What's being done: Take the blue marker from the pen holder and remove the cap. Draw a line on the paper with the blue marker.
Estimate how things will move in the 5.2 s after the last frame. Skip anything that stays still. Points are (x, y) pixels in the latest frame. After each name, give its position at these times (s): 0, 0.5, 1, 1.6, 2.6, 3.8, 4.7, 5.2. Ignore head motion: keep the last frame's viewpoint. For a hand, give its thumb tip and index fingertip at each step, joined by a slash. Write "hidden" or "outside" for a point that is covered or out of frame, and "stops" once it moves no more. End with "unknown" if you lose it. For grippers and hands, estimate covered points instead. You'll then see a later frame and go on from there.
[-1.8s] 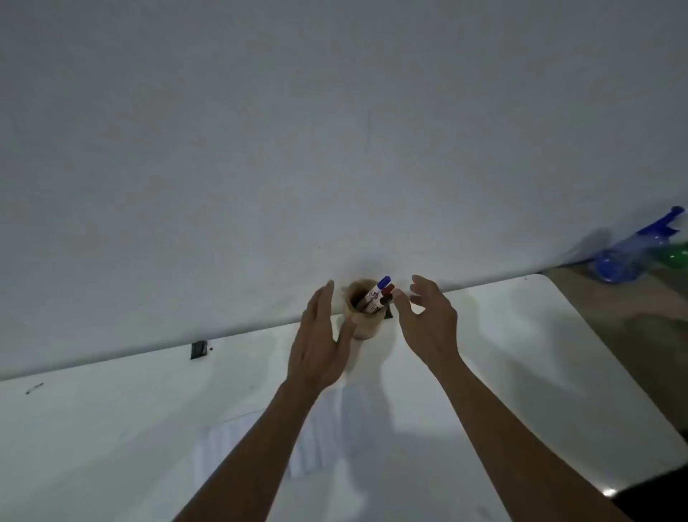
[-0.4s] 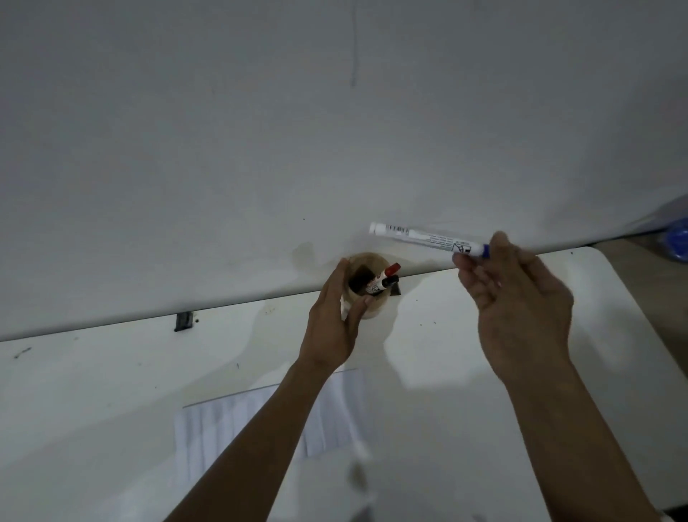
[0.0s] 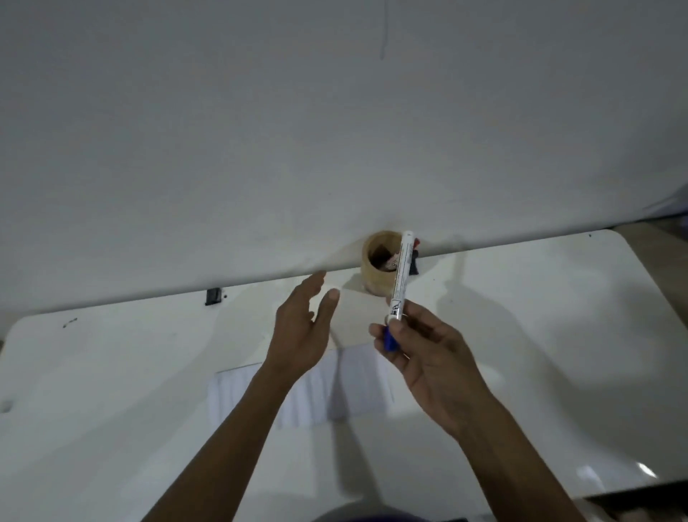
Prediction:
blue marker: (400, 286) (277, 380) (270, 371) (272, 379) (242, 365) (243, 370) (246, 386) (203, 361)
blue marker cap: (390, 339) (234, 411) (166, 401) (183, 351) (171, 356) (171, 356) (174, 357) (137, 383)
left hand: (333, 291)/(321, 270) (242, 416)/(245, 404) (164, 406)/(169, 403) (177, 353)/(178, 351) (213, 431)/(209, 397) (214, 430)/(206, 396) (175, 357)/(177, 351) (146, 383)/(149, 379)
right hand: (391, 325)/(386, 308) (253, 384)/(251, 389) (257, 368)/(257, 375) (256, 379)/(256, 387) (217, 373)/(227, 371) (217, 378)/(227, 376) (228, 384)/(228, 382) (199, 352)/(197, 356)

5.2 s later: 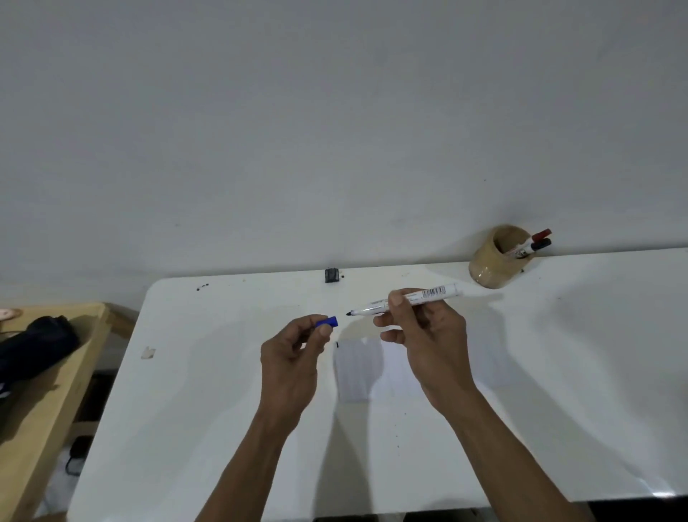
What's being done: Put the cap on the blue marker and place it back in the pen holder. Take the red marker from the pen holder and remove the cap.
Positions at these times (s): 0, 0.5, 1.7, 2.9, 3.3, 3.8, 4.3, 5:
blue marker: (404, 300) (406, 319) (524, 281) (528, 249) (522, 252) stops
blue marker cap: (327, 322) (348, 335) (514, 257) (552, 238) (541, 242) stops
red marker: (521, 245) (521, 245) (521, 245) (521, 245) (521, 245) (525, 230) (659, 206) (454, 351)
red marker cap: (542, 235) (542, 235) (542, 235) (542, 235) (542, 235) (542, 218) outside (437, 343)
left hand: (324, 327)/(331, 322) (349, 337)/(356, 328) (522, 259)/(520, 262) (536, 264)/(522, 224) (539, 261)/(520, 224) (540, 257)/(518, 221) (543, 260)/(547, 220) (437, 334)/(442, 339)
right hand: (396, 295)/(389, 300) (397, 315)/(393, 321) (522, 293)/(519, 252) (541, 243)/(554, 229) (538, 235)/(556, 228) (535, 213)/(539, 218) outside (438, 374)/(455, 343)

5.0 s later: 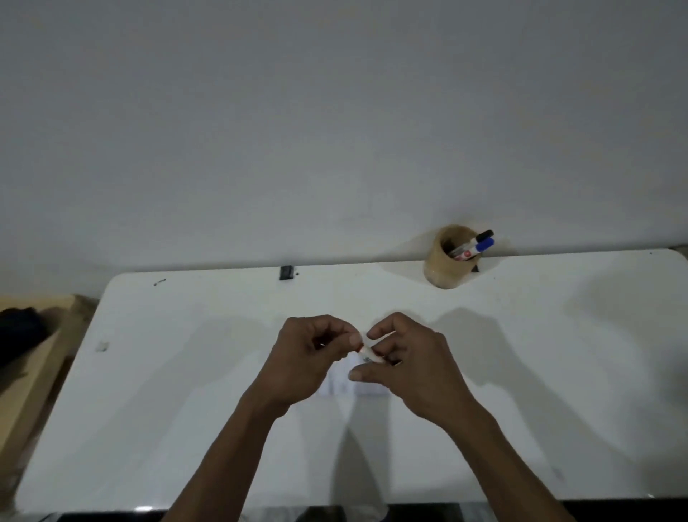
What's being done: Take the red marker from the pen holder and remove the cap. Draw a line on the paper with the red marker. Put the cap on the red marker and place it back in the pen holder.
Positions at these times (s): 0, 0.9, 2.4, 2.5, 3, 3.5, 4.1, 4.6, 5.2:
red marker: (372, 355) (362, 332) (328, 337) (328, 336) (327, 336) (327, 338) (328, 334) (347, 331) (346, 315)
red marker cap: (358, 347) hidden (258, 317) (258, 317) (258, 317) (258, 317) (258, 317) (258, 317) (253, 321)
left hand: (355, 339)/(358, 344) (252, 345)/(250, 353) (289, 386)/(283, 360) (289, 386)/(283, 360) (290, 385)/(283, 360) (289, 384)/(282, 360) (290, 385)/(283, 360) (255, 317)/(247, 298) (251, 322)/(252, 324)
right hand: (350, 378)/(371, 348) (344, 326)/(338, 334) (298, 340)/(307, 340) (297, 339)/(306, 339) (296, 338)/(306, 339) (297, 343)/(306, 343) (298, 338)/(308, 338) (318, 332)/(323, 325) (333, 312)/(333, 310)

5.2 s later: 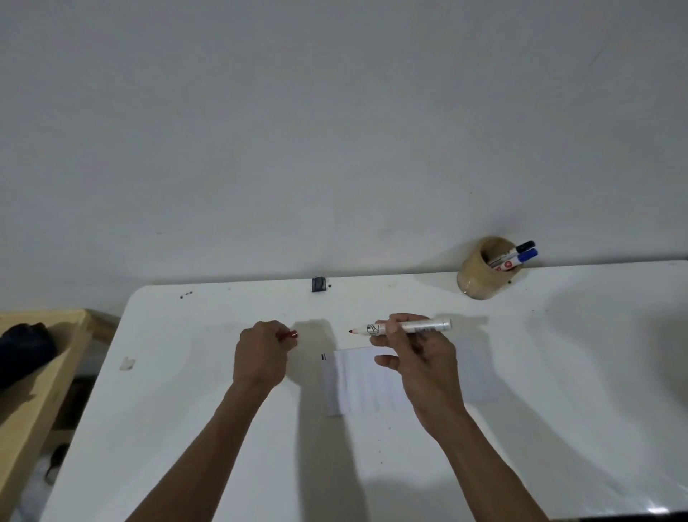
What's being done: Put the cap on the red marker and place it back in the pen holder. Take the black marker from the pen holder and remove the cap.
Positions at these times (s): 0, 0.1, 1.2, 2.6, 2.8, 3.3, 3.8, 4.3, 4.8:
red marker: (402, 327) (403, 318) (411, 343) (563, 265) (551, 248) (516, 262) (509, 261) stops
red marker cap: (291, 335) (302, 329) (343, 372) (594, 247) (588, 233) (542, 251) (534, 250) (526, 249) (526, 249)
black marker: (504, 257) (504, 257) (504, 257) (504, 257) (504, 257) (504, 257) (504, 257) (534, 223) (490, 292)
black marker cap: (525, 246) (525, 246) (525, 246) (525, 246) (525, 246) (525, 246) (525, 246) (572, 204) (475, 277)
left hand: (290, 337)/(290, 338) (305, 336)/(306, 330) (346, 379)/(349, 368) (495, 279)/(472, 256) (504, 269)/(472, 239) (505, 266)/(511, 228) (500, 270)/(494, 234) (502, 269)/(485, 238) (440, 269)/(433, 269)
right hand: (391, 324)/(388, 322) (396, 310)/(388, 312) (393, 343)/(392, 346) (558, 261)/(601, 220) (571, 238)/(597, 213) (526, 256)/(546, 243) (525, 237)/(539, 229) (567, 198)/(566, 206) (465, 292)/(481, 268)

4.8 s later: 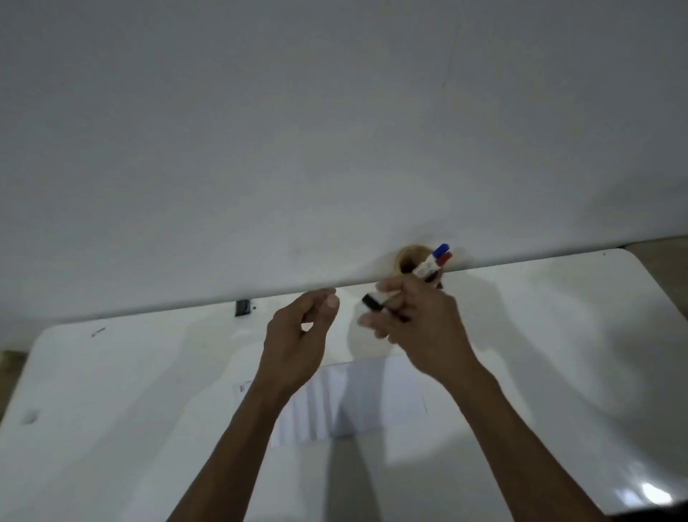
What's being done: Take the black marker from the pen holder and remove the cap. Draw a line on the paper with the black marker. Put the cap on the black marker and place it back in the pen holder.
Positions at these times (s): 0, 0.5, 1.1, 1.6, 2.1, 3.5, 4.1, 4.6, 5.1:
black marker: (393, 314) (275, 438) (279, 428) (305, 369) (304, 364) (293, 376) (301, 360) (317, 371) (297, 368)
black marker cap: (372, 302) (234, 437) (213, 473) (191, 398) (207, 376) (207, 376) (207, 376) hidden hidden
left hand: (334, 297)/(336, 294) (229, 426)/(233, 446) (216, 473)/(222, 480) (201, 394)/(197, 401) (210, 383)/(191, 366) (252, 430)/(243, 405) (251, 429)/(242, 410) (210, 375)/(214, 371) (185, 402)/(183, 409)
right hand: (360, 320)/(377, 293) (261, 479)/(272, 445) (245, 442)/(243, 450) (268, 384)/(282, 373) (268, 377)/(277, 370) (259, 387)/(270, 387) (266, 366)/(277, 361) (281, 377)/(287, 369) (260, 373)/(267, 370)

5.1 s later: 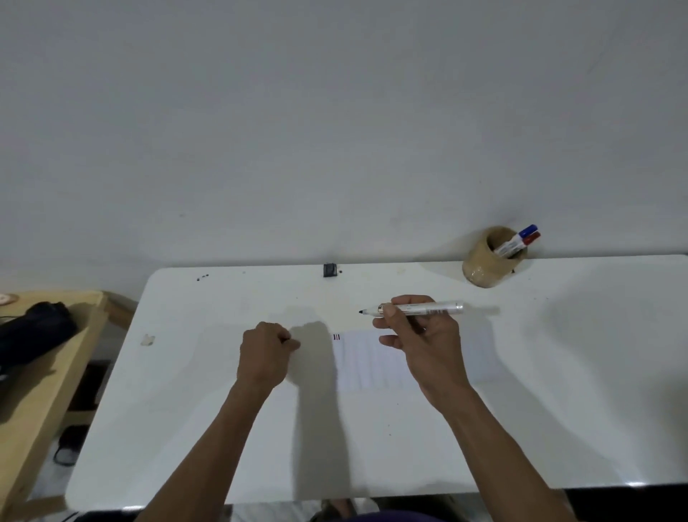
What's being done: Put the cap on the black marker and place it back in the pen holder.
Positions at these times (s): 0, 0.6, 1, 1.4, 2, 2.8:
black marker: (414, 309) (415, 319) (441, 344) (472, 336) (516, 279) (528, 244)
black marker cap: hidden (339, 337) (374, 358) (409, 344) (481, 286) (546, 233)
left hand: (291, 340)/(288, 346) (338, 342)/(343, 338) (375, 365)/(378, 359) (409, 350)/(413, 348) (512, 262)/(509, 265) (515, 261)/(493, 228)
right hand: (390, 306)/(391, 306) (392, 312)/(387, 320) (415, 337)/(408, 347) (443, 331)/(437, 338) (505, 291)/(510, 273) (534, 240)/(549, 226)

